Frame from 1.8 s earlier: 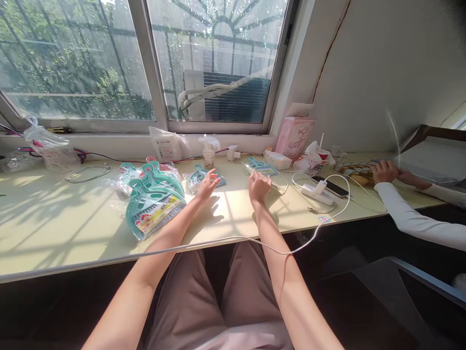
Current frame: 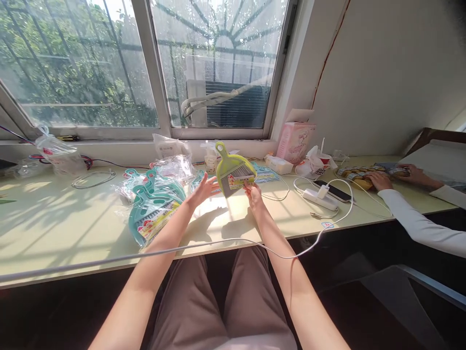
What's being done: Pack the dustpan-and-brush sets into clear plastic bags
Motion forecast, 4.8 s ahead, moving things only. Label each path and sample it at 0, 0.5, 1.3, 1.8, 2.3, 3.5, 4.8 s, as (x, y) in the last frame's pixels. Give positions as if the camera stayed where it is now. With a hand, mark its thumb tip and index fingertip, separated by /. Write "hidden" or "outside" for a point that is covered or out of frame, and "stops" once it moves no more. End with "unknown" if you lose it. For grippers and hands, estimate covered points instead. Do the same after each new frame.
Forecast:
lime green dustpan: (234, 171) (218, 175) (233, 180) (227, 181) (227, 176) (229, 202) (228, 199)
lime green hand brush: (236, 175) (220, 178) (235, 178) (229, 182) (231, 174) (264, 211) (228, 200)
colorful label card of green set: (240, 181) (263, 183) (274, 196) stops
left hand: (210, 169)/(218, 174) (215, 175)/(214, 177) (231, 190)/(229, 186) (222, 180)/(219, 181) (216, 186)/(220, 174) (214, 192)/(216, 192) (221, 187)/(221, 188)
right hand: (241, 180)/(246, 183) (268, 175)/(261, 184) (229, 181)/(238, 176) (229, 181)/(242, 180) (226, 180)/(231, 179) (260, 202)/(262, 200) (229, 183)/(230, 183)

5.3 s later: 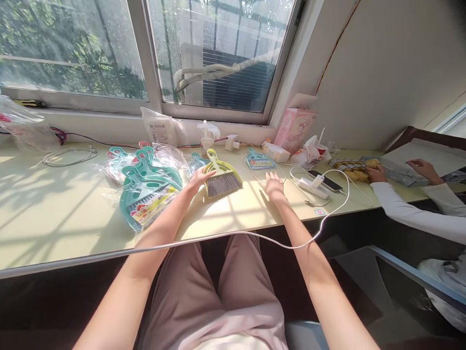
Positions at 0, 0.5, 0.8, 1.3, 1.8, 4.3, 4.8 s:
lime green dustpan: (221, 178) (224, 180) (224, 180) (227, 172) (224, 168) (243, 167) (248, 167)
lime green hand brush: (221, 180) (225, 182) (225, 182) (227, 174) (225, 170) (243, 170) (249, 170)
colorful label card of green set: (258, 179) (241, 172) (228, 187) (230, 176) (230, 174) (250, 177) (255, 179)
clear plastic bag of green set: (170, 159) (170, 159) (170, 159) (170, 159) (170, 159) (234, 181) (240, 177)
left hand: (217, 171)/(215, 171) (222, 177)/(219, 176) (226, 174)/(224, 174) (222, 179)/(216, 167) (220, 168)/(213, 161) (237, 174)/(240, 171) (245, 184)/(224, 159)
right hand: (259, 181)/(261, 177) (258, 173)/(249, 171) (242, 188)/(233, 190) (242, 179)/(242, 166) (228, 177)/(233, 174) (240, 182)/(246, 179) (245, 186)/(250, 180)

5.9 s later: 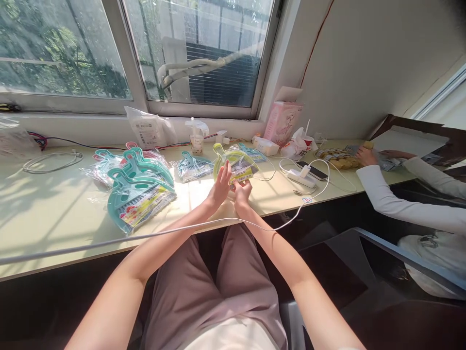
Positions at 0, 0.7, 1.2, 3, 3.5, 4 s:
lime green dustpan: (234, 163) (237, 162) (234, 166) hidden (235, 182) (244, 177)
lime green hand brush: (236, 165) (238, 164) (235, 167) hidden (235, 184) (244, 179)
colorful label card of green set: (241, 175) (243, 175) (242, 171) hidden (236, 191) (244, 184)
clear plastic bag of green set: (235, 168) (238, 167) (234, 168) hidden (235, 185) (244, 180)
right hand: (233, 179)/(237, 173) (235, 179)/(237, 176) (237, 178)/(239, 176) (242, 179)/(242, 179) (250, 183)/(251, 186) (255, 186)/(255, 181)

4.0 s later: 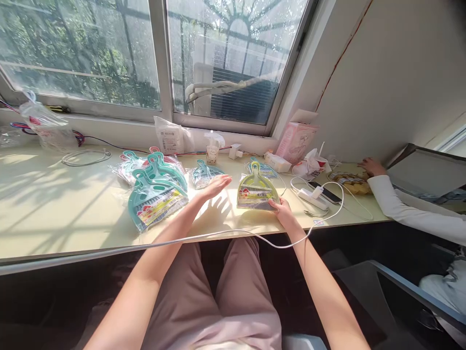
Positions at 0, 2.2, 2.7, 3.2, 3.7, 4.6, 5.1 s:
lime green dustpan: (256, 190) (210, 171) (207, 172) stops
lime green hand brush: (256, 192) (212, 172) (209, 173) stops
colorful label card of green set: (256, 196) (215, 178) (212, 178) (208, 179) hidden hidden hidden
clear plastic bag of green set: (256, 193) (212, 172) (208, 173) stops
small teal dustpan: (264, 170) (262, 168) (262, 171) (250, 187) (237, 174) (256, 178) (232, 178)
small teal hand brush: (264, 171) (263, 170) (264, 172) (250, 188) (239, 176) (258, 180) (234, 181)
colorful label card of teal set: hidden hidden hidden (252, 190) (241, 185) (261, 189) (266, 180)
clear plastic bag of teal set: (264, 171) (263, 169) (263, 171) (250, 186) (238, 177) (171, 159) (171, 159)
right hand: (267, 199)/(267, 194) (250, 175)/(248, 177) (252, 179)/(251, 179) (240, 196)/(231, 192) (246, 189)/(246, 195) (261, 188)/(265, 187) (269, 181)/(273, 185)

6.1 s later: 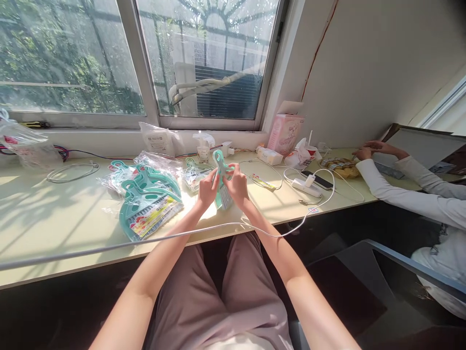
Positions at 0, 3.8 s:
small teal hand brush: (224, 180) (226, 189)
right hand: (223, 175)/(224, 167) (249, 179)/(251, 174)

